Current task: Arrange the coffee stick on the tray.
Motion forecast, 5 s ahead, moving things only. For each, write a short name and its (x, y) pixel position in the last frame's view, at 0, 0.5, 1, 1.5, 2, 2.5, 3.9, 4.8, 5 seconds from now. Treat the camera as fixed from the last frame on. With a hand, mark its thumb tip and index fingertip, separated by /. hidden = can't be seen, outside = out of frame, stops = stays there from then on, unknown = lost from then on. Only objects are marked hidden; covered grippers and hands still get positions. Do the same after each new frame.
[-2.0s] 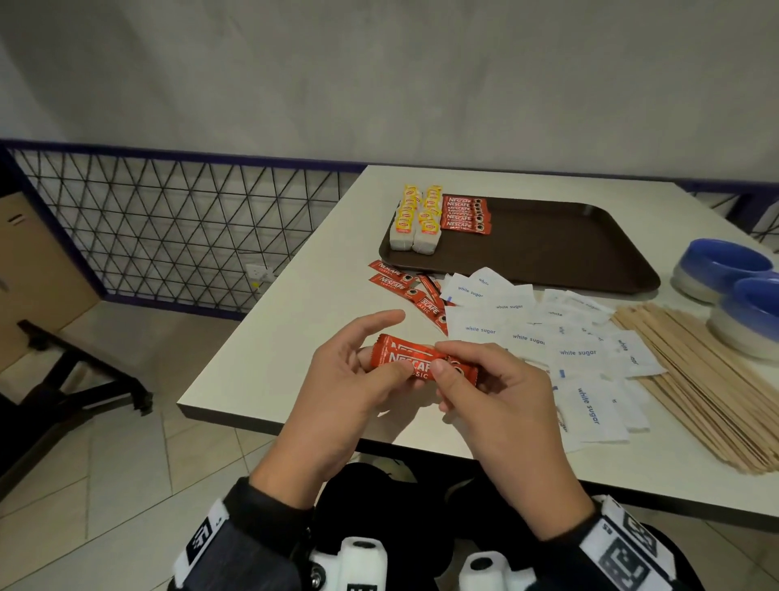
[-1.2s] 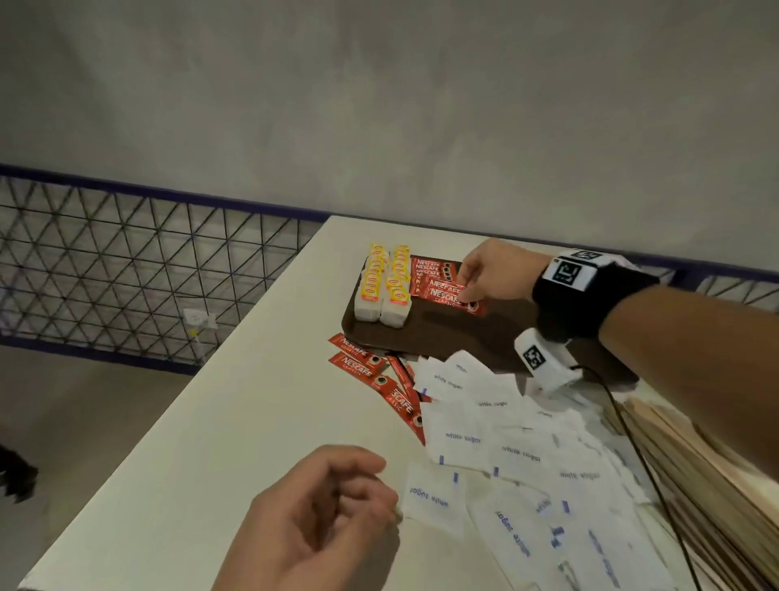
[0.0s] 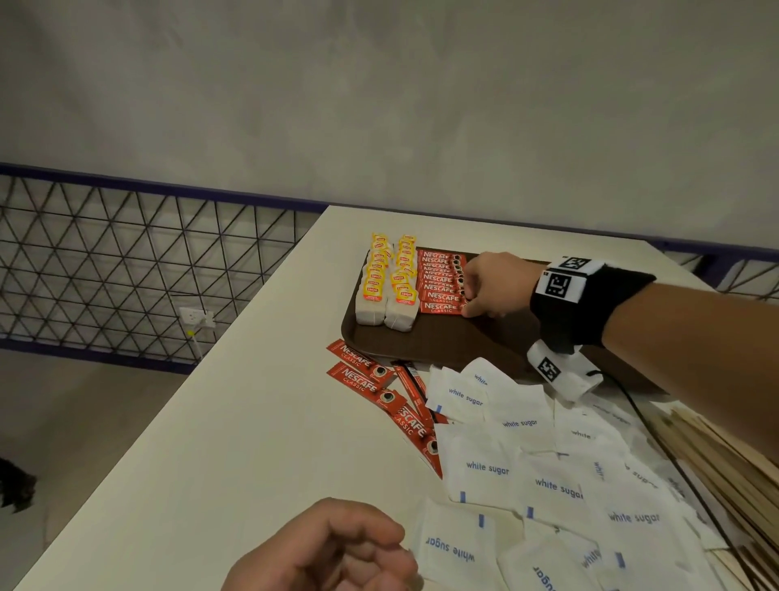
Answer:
red Nescafe coffee sticks: (363, 372) (363, 372) (363, 372) (363, 372) (363, 372) (363, 372) (339, 361) (320, 553) (335, 563)
left hand: outside/(410, 587) outside/(418, 550) outside/(416, 557) outside/(413, 557) outside/(411, 580) outside (373, 551)/(380, 536) (392, 578)/(388, 578) outside/(381, 559)
right hand: (461, 310)/(470, 298) (459, 314)/(472, 305) (459, 314)/(472, 303) (461, 314)/(471, 303) (456, 308)/(466, 288) (457, 308)/(468, 295) (348, 385)/(352, 368) outside outside

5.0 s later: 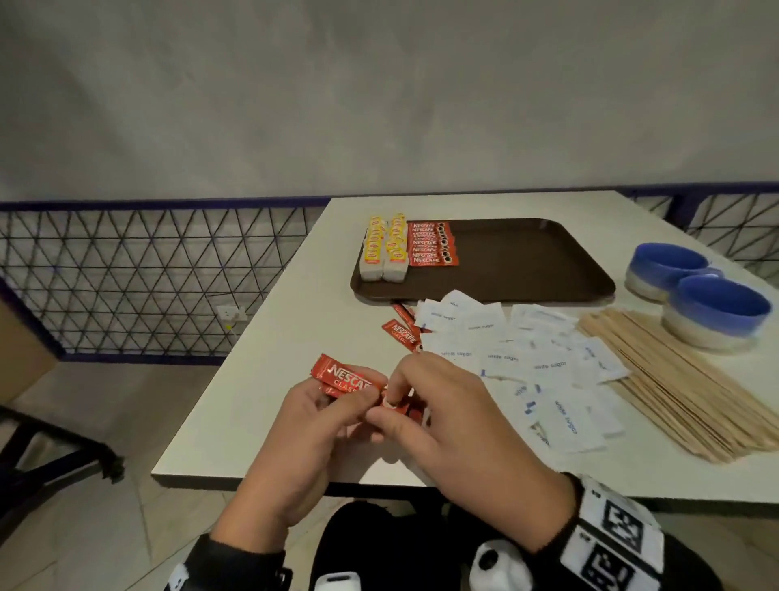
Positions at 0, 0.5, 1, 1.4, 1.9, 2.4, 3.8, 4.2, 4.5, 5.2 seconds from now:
red Nescafe coffee sticks: (354, 384) (416, 397) (406, 395) (405, 398) (412, 404) (403, 402) (435, 268) (429, 266) stops
left hand: (375, 391)/(383, 389) (402, 410)/(394, 391) (394, 416)/(392, 386) (395, 410)/(388, 372) (402, 416)/(383, 350) (399, 416)/(388, 381) (390, 411)/(394, 374) (388, 411)/(397, 384) stops
right hand: (370, 412)/(394, 410) (430, 414)/(432, 386) (424, 413)/(439, 413) (429, 404)/(429, 401) (449, 395)/(436, 389) (429, 407)/(425, 382) (445, 271)/(438, 249) (444, 268)/(435, 249) (435, 258)/(442, 248) (440, 267)/(445, 255)

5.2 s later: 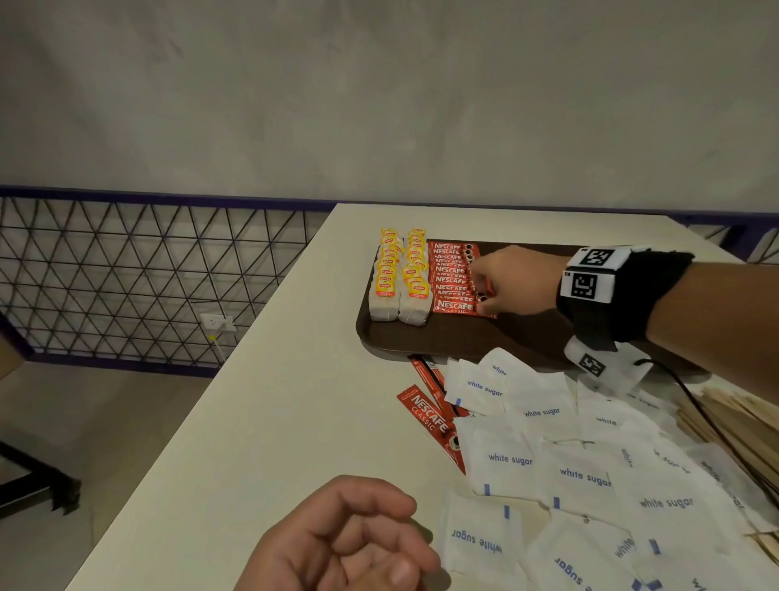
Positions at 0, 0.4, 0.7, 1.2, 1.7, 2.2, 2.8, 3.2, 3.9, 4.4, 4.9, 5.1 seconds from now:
red Nescafe coffee sticks: (433, 412) (433, 412) (433, 412) (427, 461) (350, 411) outside (498, 576) (489, 585) outside (491, 572) outside outside
left hand: outside/(427, 551) outside/(420, 549) outside/(415, 547) (388, 550)/(401, 529) (372, 556)/(387, 530) outside outside/(426, 532) (419, 576)/(403, 518) outside/(412, 510) outside/(418, 549) outside/(427, 513) outside/(441, 562)
right hand: (473, 307)/(479, 291) (461, 296)/(472, 286) (393, 414)/(437, 385) (376, 425)/(382, 404) (381, 412)/(378, 411) outside (556, 577)/(569, 568) outside outside (564, 573)/(550, 566) outside outside

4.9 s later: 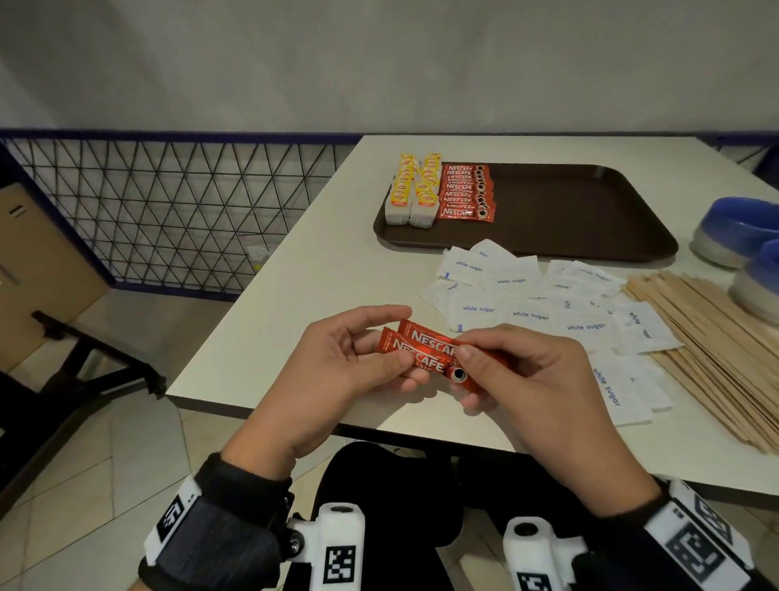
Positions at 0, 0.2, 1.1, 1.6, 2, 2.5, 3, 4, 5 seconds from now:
red Nescafe coffee sticks: (430, 353) (428, 354) (426, 320) (469, 221) (468, 224) (463, 222) (459, 222) (454, 219) (463, 221)
left hand: (407, 359)/(409, 316) (408, 356)/(416, 341) (401, 350)/(400, 320) (403, 355)/(404, 333) (397, 342)/(403, 325) (396, 338)/(402, 327) (397, 341)/(401, 329) (397, 343)/(402, 335) (396, 345)/(408, 337)
right hand: (463, 353)/(453, 347) (462, 357)/(444, 346) (438, 327)/(435, 324) (475, 222)/(483, 218) (472, 222)/(465, 209) (465, 225)/(475, 216) (470, 230)/(471, 227) (467, 223)/(469, 222) (422, 213)/(437, 210)

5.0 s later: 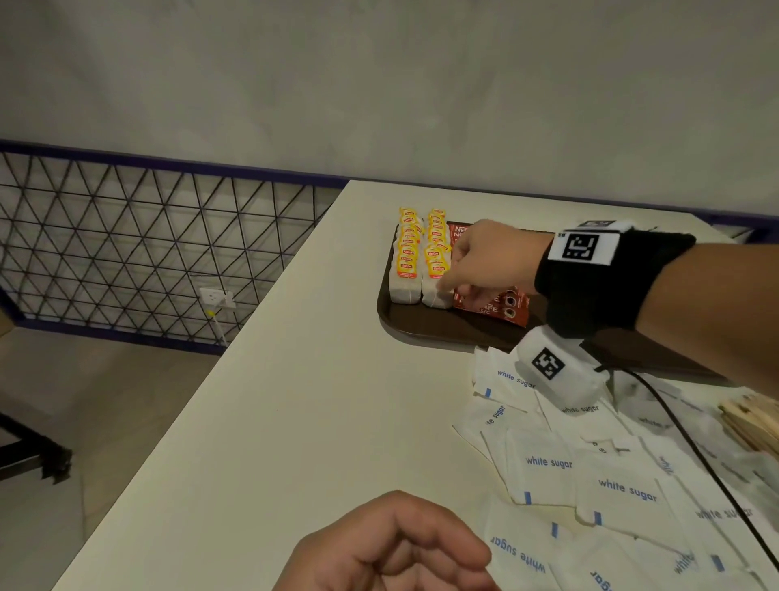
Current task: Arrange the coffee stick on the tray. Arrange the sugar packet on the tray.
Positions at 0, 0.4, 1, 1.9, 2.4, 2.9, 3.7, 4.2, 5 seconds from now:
white sugar packets: hidden hidden hidden (575, 585) (575, 585) (649, 583) outside (688, 568) outside

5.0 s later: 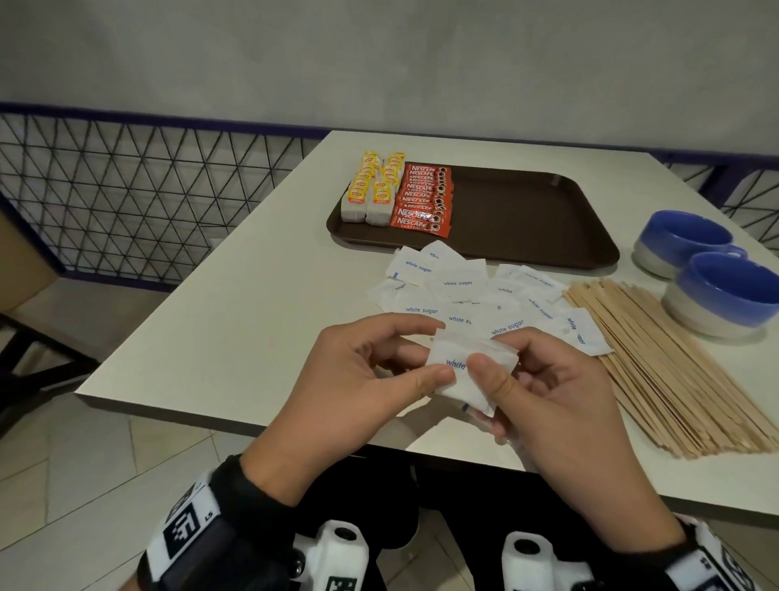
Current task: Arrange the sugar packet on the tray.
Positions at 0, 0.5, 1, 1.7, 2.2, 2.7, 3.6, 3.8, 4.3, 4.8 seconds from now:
white sugar packets: (470, 367) (468, 369) hidden hidden hidden (464, 170) stops
white sugar packet: hidden hidden (390, 367) (390, 367) (390, 367) (390, 367) (368, 328) (385, 322) (403, 333) (400, 339)
white sugar packet: hidden hidden (585, 424) (585, 424) (585, 424) (585, 424) (468, 321) (437, 313) (454, 314) (445, 320)
right hand: (477, 362)/(474, 361) (467, 375)/(462, 378) unknown

